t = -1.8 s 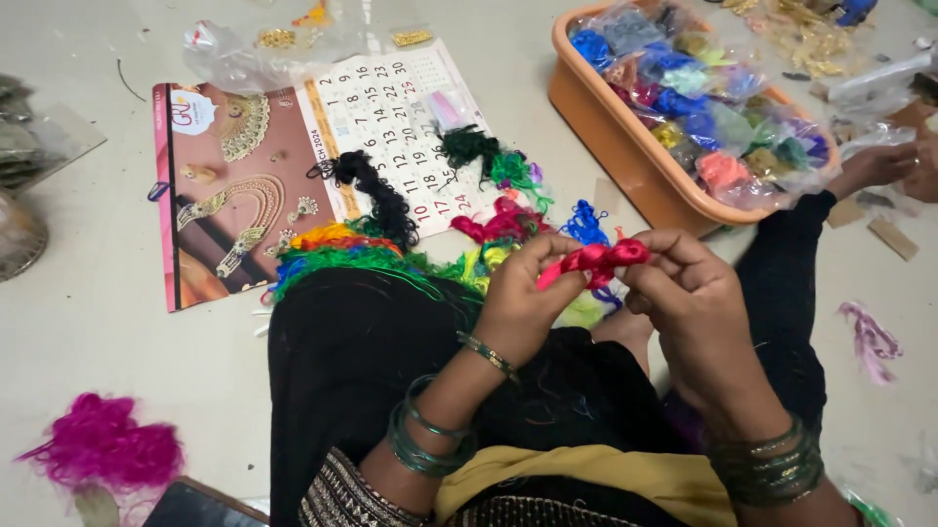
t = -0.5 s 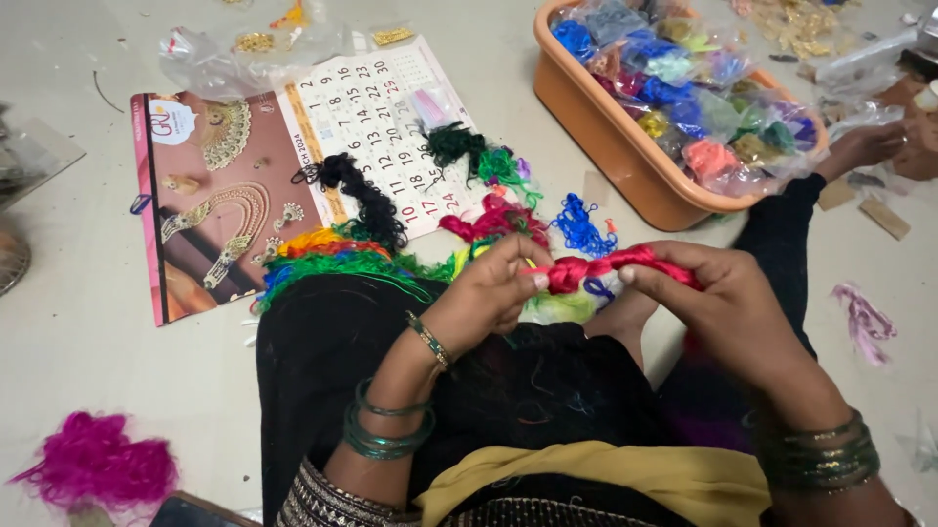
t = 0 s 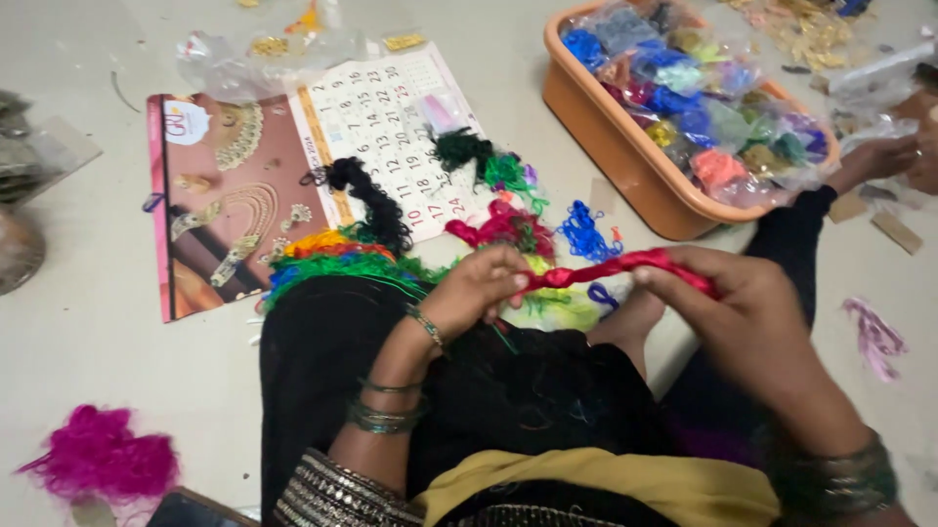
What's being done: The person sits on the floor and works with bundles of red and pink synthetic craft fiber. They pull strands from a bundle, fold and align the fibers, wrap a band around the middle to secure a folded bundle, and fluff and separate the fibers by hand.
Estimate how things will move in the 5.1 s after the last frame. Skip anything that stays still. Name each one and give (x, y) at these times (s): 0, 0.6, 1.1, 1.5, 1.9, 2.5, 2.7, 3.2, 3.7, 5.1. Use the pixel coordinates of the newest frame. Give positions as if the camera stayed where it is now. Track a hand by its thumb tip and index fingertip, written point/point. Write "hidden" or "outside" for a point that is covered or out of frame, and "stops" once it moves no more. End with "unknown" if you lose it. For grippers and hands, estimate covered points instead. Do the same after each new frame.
shiny red thread bundle: (608, 268) (592, 287) (537, 293) (569, 299) (575, 281) (579, 280) (581, 283) (576, 284) (557, 310) (449, 173)
left hand: (525, 281)/(526, 277) (543, 325)/(544, 342) (522, 276)/(540, 296) (546, 286)/(553, 313) (555, 291)/(565, 297) (563, 282)/(571, 282) (565, 282)/(567, 298) (561, 308)/(568, 304) (552, 317)/(544, 298) (455, 249)/(463, 242)
right hand: (655, 277)/(645, 268) (626, 288)/(617, 282) (531, 367)/(514, 339) (579, 290)/(565, 285) (584, 300)/(582, 282) (606, 279)/(595, 266) (596, 280)/(585, 261) (609, 285)/(604, 270) (584, 281)/(556, 282) (438, 176)/(429, 164)

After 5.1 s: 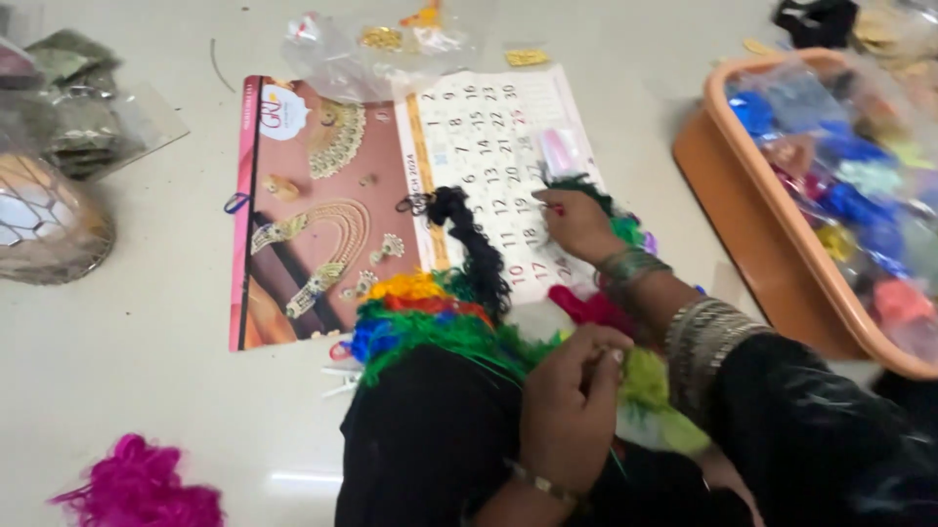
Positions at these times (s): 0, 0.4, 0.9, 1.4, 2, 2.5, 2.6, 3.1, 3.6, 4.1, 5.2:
shiny red thread bundle: (557, 211) (548, 166) (628, 231) (788, 433) (827, 487) (770, 465) (784, 455) (857, 473) (892, 470) (869, 448) (765, 441)
small clear plastic pouch: (561, 151) (545, 138) (587, 182) (729, 458) outside outside outside outside outside (812, 524) outside
left hand: (614, 354)/(621, 345) (556, 325)/(563, 319) (582, 342)/(591, 332) (649, 364)/(641, 359) (653, 389)/(649, 371) (677, 414)/(684, 395) (672, 411)/(677, 396) (700, 444)/(721, 403) (693, 427)/(704, 382) (689, 414)/(700, 393) (718, 452)/(727, 411)
right hand: (545, 213)/(535, 196) (532, 169)/(532, 151) (625, 195)/(623, 194) (731, 403)/(707, 376) (744, 450)/(754, 432) (729, 399)/(703, 436) (727, 404)/(725, 429) (773, 453)/(758, 432) (825, 457)/(863, 405) (823, 425)/(841, 386) (803, 459)/(801, 413)

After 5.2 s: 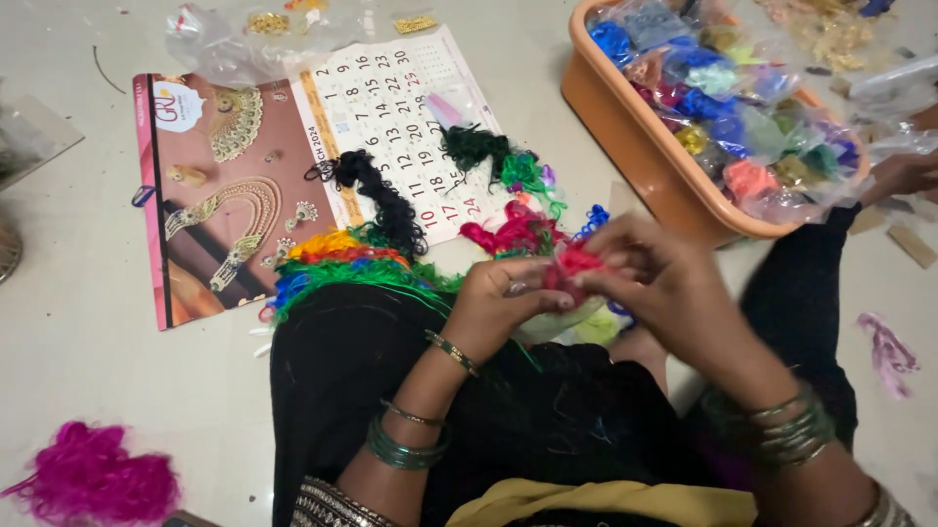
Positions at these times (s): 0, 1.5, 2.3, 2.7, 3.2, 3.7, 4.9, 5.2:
shiny red thread bundle: (576, 272) (558, 311) (831, 134) (843, 134) (843, 134) hidden hidden hidden
small clear plastic pouch: (564, 297) (566, 308) (856, 60) (759, 88) (759, 88) hidden hidden hidden
loose crimson-pink fiber bundle: (516, 233) (516, 233) (516, 233) (516, 233) (516, 233) (478, 236) (593, 139) (618, 128)
left hand: (563, 303)/(570, 274) (534, 299)/(548, 265) (431, 252)/(439, 247) (436, 245)/(445, 239) (345, 212)/(338, 190) (364, 215)/(364, 195) (401, 231)/(414, 217) (432, 242)/(436, 227)
right hand: (598, 276)/(597, 245) (619, 291)/(619, 288) (882, 95)/(872, 95) (739, 182)/(731, 182) (531, 252)/(527, 238) (491, 244)/(491, 237) (606, 56)/(592, 60) unknown

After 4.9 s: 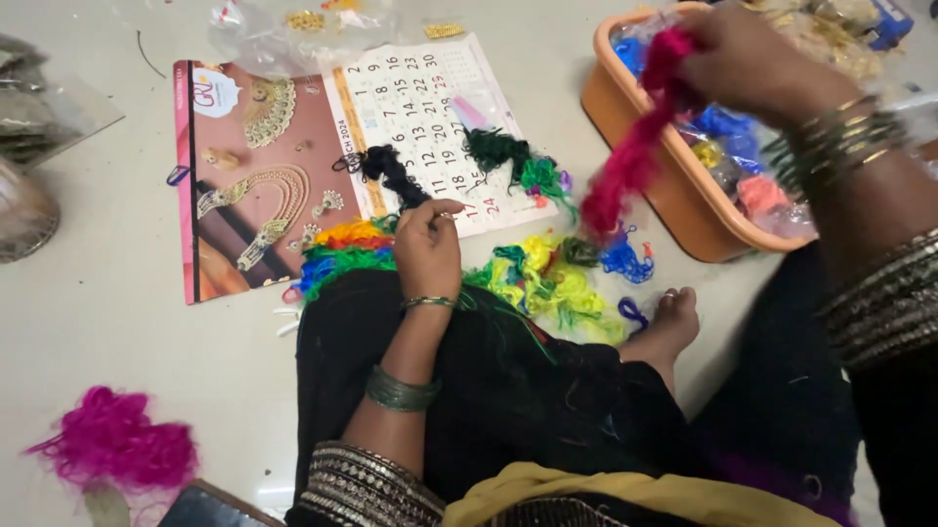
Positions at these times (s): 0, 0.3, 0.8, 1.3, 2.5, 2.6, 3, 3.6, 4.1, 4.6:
loose crimson-pink fiber bundle: (638, 139) (663, 130) (713, 113) (776, 91) (675, 217) (683, 206) (698, 177) (697, 199) (799, 187) (706, 231)
left hand: (443, 218)/(457, 206) (469, 231)/(474, 217) (545, 259)/(553, 264) (546, 284)/(540, 263) (510, 242)/(517, 237) (509, 238)/(518, 233) (507, 236)/(515, 223) (729, 239)/(714, 180) (576, 302)/(572, 284) (641, 160)/(683, 187)

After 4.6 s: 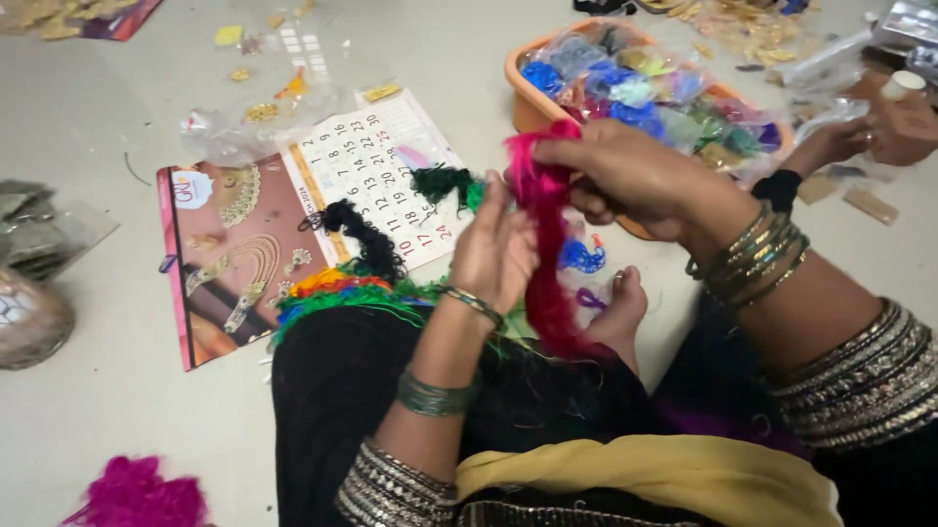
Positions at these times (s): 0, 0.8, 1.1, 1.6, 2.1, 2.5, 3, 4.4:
loose crimson-pink fiber bundle: (547, 227) (511, 241) (520, 241) (545, 251) (558, 253) (553, 247) (554, 247) (524, 276)
left hand: (487, 178)/(535, 192) (524, 253)/(539, 247) (518, 262)/(528, 263) (500, 221)/(520, 219) (484, 221)/(493, 206) (533, 238)/(521, 201) (527, 231)/(520, 208) (493, 256)/(495, 267)
right hand: (542, 152)/(573, 192) (667, 155)/(656, 151) (552, 220)/(532, 212) (567, 204)/(547, 201) (562, 200)/(539, 190) (552, 209)/(533, 210) (552, 203)/(538, 242) (527, 238)/(512, 233)

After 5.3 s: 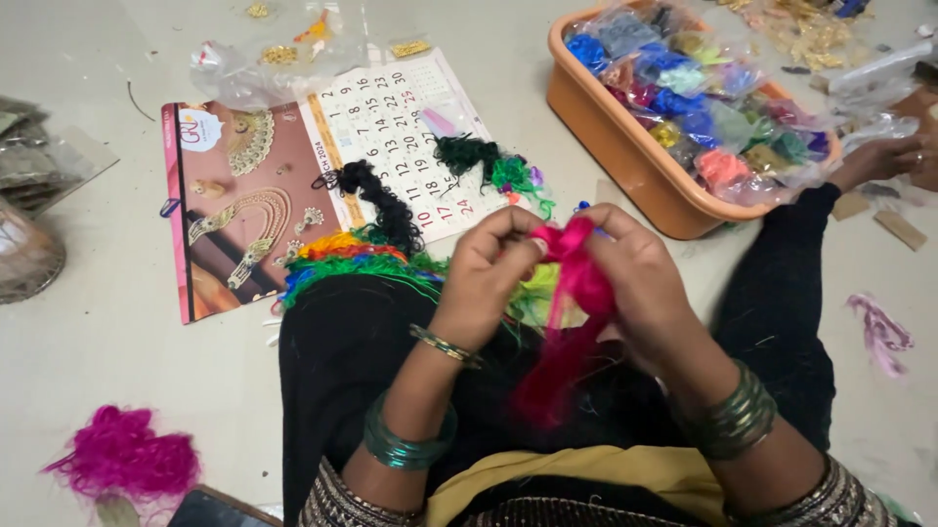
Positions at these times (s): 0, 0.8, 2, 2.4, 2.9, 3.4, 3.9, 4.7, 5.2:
loose crimson-pink fiber bundle: (576, 285) (592, 288) (600, 251) (621, 256) (619, 271) (637, 292) (567, 255) (563, 254) (579, 268)
left hand: (538, 244)/(549, 242) (543, 235)/(558, 236) (570, 283)/(554, 273) (544, 252)/(564, 263) (553, 271)/(553, 228) (547, 254)/(553, 221) (508, 231)/(523, 205) (495, 225)/(501, 193) (508, 232)/(500, 201)
right hand: (584, 239)/(573, 233) (605, 243)/(578, 244) (560, 192)/(577, 204) (549, 206)/(551, 199) (573, 196)/(566, 190) (562, 202)/(562, 194) (593, 247)/(590, 248) (600, 244)/(607, 277) (610, 255)/(606, 277)

